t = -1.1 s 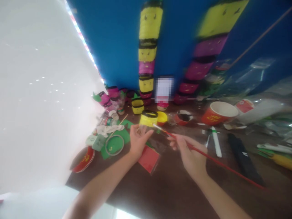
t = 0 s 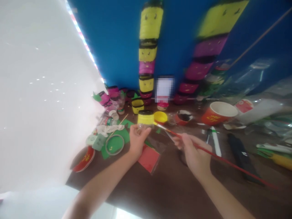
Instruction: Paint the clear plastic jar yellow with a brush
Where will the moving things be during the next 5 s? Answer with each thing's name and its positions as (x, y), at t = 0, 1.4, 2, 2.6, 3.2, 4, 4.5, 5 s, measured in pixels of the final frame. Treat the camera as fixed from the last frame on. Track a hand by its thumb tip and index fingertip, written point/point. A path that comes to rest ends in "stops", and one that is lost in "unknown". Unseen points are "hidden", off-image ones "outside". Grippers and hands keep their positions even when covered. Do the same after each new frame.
long red paintbrush: (205, 151) (207, 154) (211, 154) (217, 145) (217, 142) (215, 144) (215, 145) (219, 146)
left hand: (149, 129)/(140, 127) (151, 131)/(141, 128) (149, 128)/(143, 126) (137, 122)/(144, 123) (142, 127)/(146, 123) (137, 123)/(145, 119) (138, 122)/(147, 120) (140, 125)/(147, 125)
right hand: (182, 134)/(176, 136) (182, 134)/(176, 135) (188, 134)/(182, 134) (202, 129)/(197, 132) (205, 128)/(200, 131) (199, 130)/(196, 132) (198, 131)/(194, 133) (200, 131)/(197, 133)

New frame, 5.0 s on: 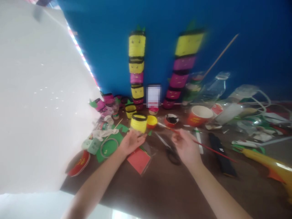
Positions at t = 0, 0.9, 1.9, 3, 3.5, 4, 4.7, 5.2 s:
long red paintbrush: (194, 141) (188, 144) (189, 144) (190, 143) (188, 147) (188, 145) (186, 146) (189, 145)
right hand: (180, 129)/(178, 132) (170, 136)/(170, 134) (170, 135)/(170, 133) (174, 134)/(174, 133) (166, 138)/(166, 137) (167, 137)/(167, 136) (166, 139)/(167, 138) (171, 137)/(172, 136)

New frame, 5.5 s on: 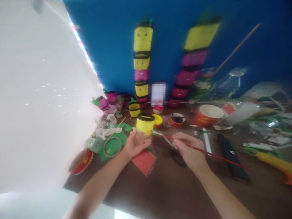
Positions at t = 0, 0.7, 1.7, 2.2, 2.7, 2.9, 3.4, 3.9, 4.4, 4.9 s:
yellow-painted plastic jar with black rim: (145, 126) (143, 125) (141, 124) (140, 123) (139, 123) (140, 123) (139, 123) (138, 121) (133, 119) (134, 119)
long red paintbrush: (196, 148) (197, 149) (197, 150) (199, 158) (196, 161) (196, 161) (197, 165) (201, 153) (192, 134) (181, 124)
left hand: (137, 129)/(145, 128) (136, 128)/(144, 126) (134, 127)/(144, 125) (133, 127)/(143, 125) (133, 126)/(141, 124) (133, 126)/(140, 125) (133, 125)/(138, 130) (131, 124)/(137, 124) (131, 124)/(133, 123) (131, 124)/(134, 124)
right hand: (173, 140)/(173, 140) (174, 138)/(174, 139) (176, 138)/(175, 137) (172, 142)/(170, 144) (169, 145)/(167, 148) (169, 144)/(166, 146) (169, 145)/(165, 145) (174, 137)/(173, 136) (166, 124)/(163, 123) (163, 122)/(160, 122)

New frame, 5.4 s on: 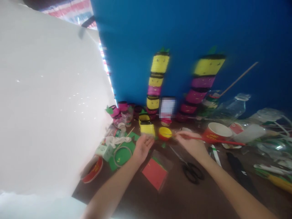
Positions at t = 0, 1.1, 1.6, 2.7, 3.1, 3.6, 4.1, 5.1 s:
yellow-painted plastic jar with black rim: (147, 131) (154, 123) (152, 122) (164, 128) stops
long red paintbrush: (203, 139) (205, 143) (201, 142) (214, 169) (214, 171) (218, 172) (219, 176) (221, 174)
left hand: (144, 136)/(146, 136) (151, 128)/(151, 128) (148, 125)/(151, 126) (162, 133)/(162, 132) (160, 132)/(160, 132) stops
right hand: (177, 135)/(176, 136) (180, 134)/(177, 136) (177, 134)/(175, 136) (196, 156)/(192, 153) (195, 156)/(192, 155) (199, 155)/(196, 153) (197, 157)/(196, 157) (200, 156)/(198, 156)

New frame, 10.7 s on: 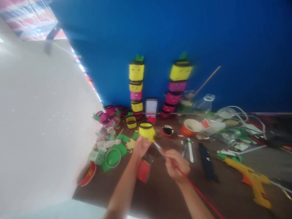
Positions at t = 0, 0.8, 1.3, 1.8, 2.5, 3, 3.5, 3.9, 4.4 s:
yellow-painted plastic jar with black rim: (146, 131) (145, 132) (144, 132) (144, 132) (143, 132) (144, 132) (133, 130) (134, 127) (135, 127)
long red paintbrush: (180, 170) (182, 170) (177, 171) (179, 170) (179, 172) (179, 172) (183, 165) (172, 141) (168, 133)
left hand: (141, 134)/(146, 131) (141, 135)/(144, 132) (141, 135)/(144, 133) (139, 135)/(144, 131) (138, 135)/(143, 131) (139, 135)/(143, 131) (130, 132)/(136, 130) (130, 131)/(133, 129) (131, 130)/(135, 131)
right hand: (168, 156)/(166, 156) (169, 156)/(166, 156) (166, 157)/(163, 156) (167, 156)/(164, 155) (166, 157)/(163, 156) (167, 158)/(163, 157) (169, 151)/(166, 150) (155, 136)/(152, 137) (154, 134)/(153, 136)

